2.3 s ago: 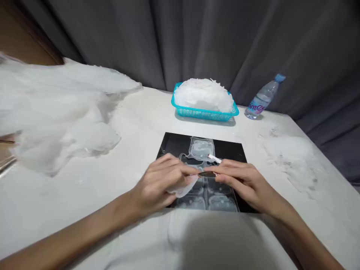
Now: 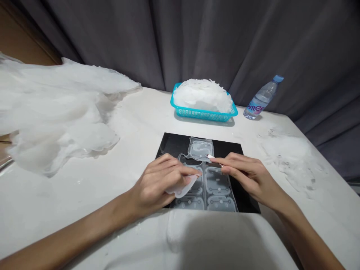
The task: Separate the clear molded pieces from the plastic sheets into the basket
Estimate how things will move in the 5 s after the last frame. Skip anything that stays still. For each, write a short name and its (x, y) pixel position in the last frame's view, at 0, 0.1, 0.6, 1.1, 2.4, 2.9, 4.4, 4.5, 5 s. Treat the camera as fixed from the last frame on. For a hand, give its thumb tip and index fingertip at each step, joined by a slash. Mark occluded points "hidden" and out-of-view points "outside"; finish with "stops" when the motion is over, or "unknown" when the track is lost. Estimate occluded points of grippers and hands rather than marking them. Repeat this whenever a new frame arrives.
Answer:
pink thread snips: (223, 166) (223, 166) (219, 174) (218, 162) (241, 148) (241, 151) hidden hidden (244, 152)
clear molded plastic piece: (184, 187) (184, 187) (188, 184) (191, 185) (192, 178) (191, 177) (199, 155) (207, 131) hidden
left hand: (188, 177)/(186, 192) (187, 178)/(186, 191) (188, 180)/(187, 190) (186, 178)/(195, 186) (182, 145)/(203, 164) (197, 165)/(202, 169) (194, 169)/(196, 167) (195, 174)/(196, 171) (193, 198)/(199, 170)
right hand: (224, 168)/(210, 160) (224, 169)/(209, 160) (203, 178)/(204, 182) (205, 167)/(214, 177) (239, 149)/(238, 147) (241, 151)/(238, 147) (212, 147)/(212, 149) (220, 124)/(219, 127) (225, 85)/(227, 85)

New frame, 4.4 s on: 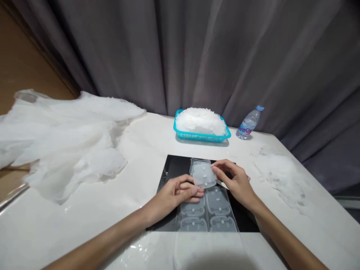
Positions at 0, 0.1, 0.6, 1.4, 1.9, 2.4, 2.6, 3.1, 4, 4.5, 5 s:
white craft knife: (226, 185) (226, 185) (226, 185) (236, 176) (247, 201) (241, 209) (241, 208) (237, 214) (241, 212) (247, 212) (245, 206)
clear molded plastic piece: (204, 175) (210, 153) hidden hidden hidden hidden hidden hidden hidden hidden hidden
clear molded plastic sheet: (205, 201) (205, 201) (205, 201) (203, 193) stops
left hand: (201, 189)/(201, 186) (201, 193)/(201, 190) (200, 217)/(203, 189) (193, 194)/(194, 177) (214, 213)/(213, 187) (214, 211)/(210, 185) (214, 213)/(210, 185) stops
right hand: (215, 168)/(214, 169) (220, 148)/(219, 149) (221, 112)/(223, 112) (236, 184)/(241, 187) (224, 200)/(225, 202) (219, 203)/(218, 202) (219, 200)/(216, 202) (217, 201)/(212, 203) (220, 202)/(214, 202) (226, 203)/(221, 203) (224, 201)/(218, 202)

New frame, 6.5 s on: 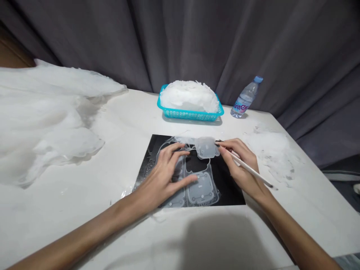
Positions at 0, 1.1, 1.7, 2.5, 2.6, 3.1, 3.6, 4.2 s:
pink thread snips: (234, 156) (234, 156) (234, 156) (234, 156) (234, 156) (234, 156) (234, 156) (229, 150)
white craft knife: (250, 169) (223, 181) (224, 175) (212, 172) (206, 166) (223, 180) (214, 177) (209, 171)
clear molded plastic piece: (206, 148) (190, 170) (193, 172) (200, 183) (202, 194) (188, 169) (182, 176) (191, 181)
clear molded plastic sheet: (186, 173) (185, 187) (185, 187) (185, 169) (189, 171) (188, 167) stops
left hand: (195, 175)/(190, 154) (190, 160)/(192, 161) (195, 171)/(193, 162) (194, 190)/(200, 194) (195, 200)/(205, 202) (187, 159)/(183, 163) (194, 175)/(188, 168) (192, 169)/(183, 171)
right hand: (222, 149)/(217, 147) (205, 171)/(201, 174) (207, 168)/(204, 169) (198, 164)/(200, 171) (205, 154)/(205, 159) (207, 163)/(203, 163) (204, 164)/(205, 161) (226, 152)/(225, 148)

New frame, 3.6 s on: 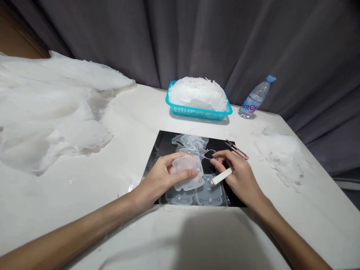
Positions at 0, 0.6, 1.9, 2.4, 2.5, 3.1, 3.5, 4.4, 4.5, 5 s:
pink thread snips: (238, 150) (237, 150) (208, 167) (205, 166) (205, 166) (203, 166) (203, 165) (230, 145) (230, 146) (234, 153)
white craft knife: (222, 176) (217, 169) stops
clear molded plastic piece: (188, 173) (198, 179) (195, 177) (196, 177) (197, 177) (197, 177) (197, 177) (193, 180) (192, 179) (190, 178)
left hand: (201, 172)/(195, 165) (201, 167)/(191, 168) (198, 167)/(191, 168) (198, 168)/(191, 168) (197, 169)/(191, 169) (197, 168)/(191, 168) (196, 168)/(191, 167) (199, 168)/(192, 167) (199, 168)/(192, 166) (194, 161)/(191, 160)
right hand: (211, 162)/(212, 159) (233, 151)/(232, 147) (211, 170)/(208, 188) (210, 175)/(196, 166) (210, 175)/(196, 165) (209, 174)/(195, 164) (210, 172)/(195, 166) (233, 148)/(228, 144) (231, 149)/(229, 144) (198, 177)/(191, 161)

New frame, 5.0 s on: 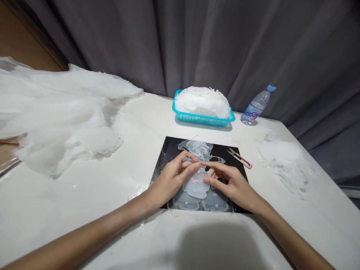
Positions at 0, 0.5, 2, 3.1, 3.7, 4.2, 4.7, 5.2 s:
white craft knife: (222, 174) (222, 174) (259, 158) (224, 198) (230, 191) (228, 194) (230, 197) (225, 194)
clear molded plastic piece: (197, 182) (228, 95) hidden hidden hidden hidden hidden hidden
left hand: (201, 165)/(197, 164) (190, 184)/(196, 163) (200, 193)/(198, 168) (200, 201)/(197, 173) (199, 199)/(197, 172) (198, 199)/(199, 172) (197, 198)/(198, 171) (197, 174)/(183, 180)
right hand: (205, 181)/(198, 165) (236, 89)/(234, 86) (243, 162)/(239, 155) (201, 190)/(199, 193) (208, 188)/(205, 190) (204, 191)/(199, 189) (204, 189)/(200, 189) (201, 182)/(194, 175)

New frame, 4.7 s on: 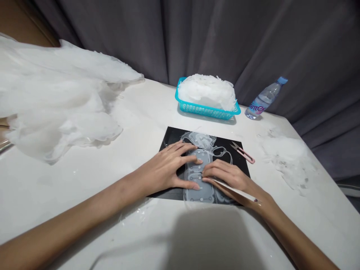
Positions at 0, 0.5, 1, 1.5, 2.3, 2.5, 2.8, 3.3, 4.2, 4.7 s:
white craft knife: (234, 191) (227, 187) (251, 169) (256, 171) (232, 183) (233, 182) (227, 181) (224, 165) (221, 160) (209, 158)
clear molded plastic piece: (199, 160) (200, 154) (209, 142) (198, 158) (201, 158) (200, 159) (198, 162) (198, 171) (195, 173) (201, 179)
clear molded plastic sheet: (205, 167) (210, 169) (209, 165) (209, 173) (209, 173) (209, 173) (209, 173) (213, 173) (212, 170) (209, 168)
left hand: (199, 190)/(200, 163) (199, 166)/(184, 171) (196, 156)/(180, 163) (203, 156)/(207, 157) (204, 156)/(212, 159) (204, 153)/(211, 158) (206, 158)/(205, 159) (206, 165)/(195, 179) (199, 166)/(196, 176) (202, 181)/(204, 180)
right hand: (207, 181)/(202, 181) (203, 174)/(196, 166) (224, 148)/(217, 144) (228, 153)/(224, 156) (216, 160)/(212, 163) (216, 160)/(213, 165) (213, 161)/(211, 164) (205, 152)/(202, 152) (202, 164)/(201, 167) (209, 147)/(206, 151)

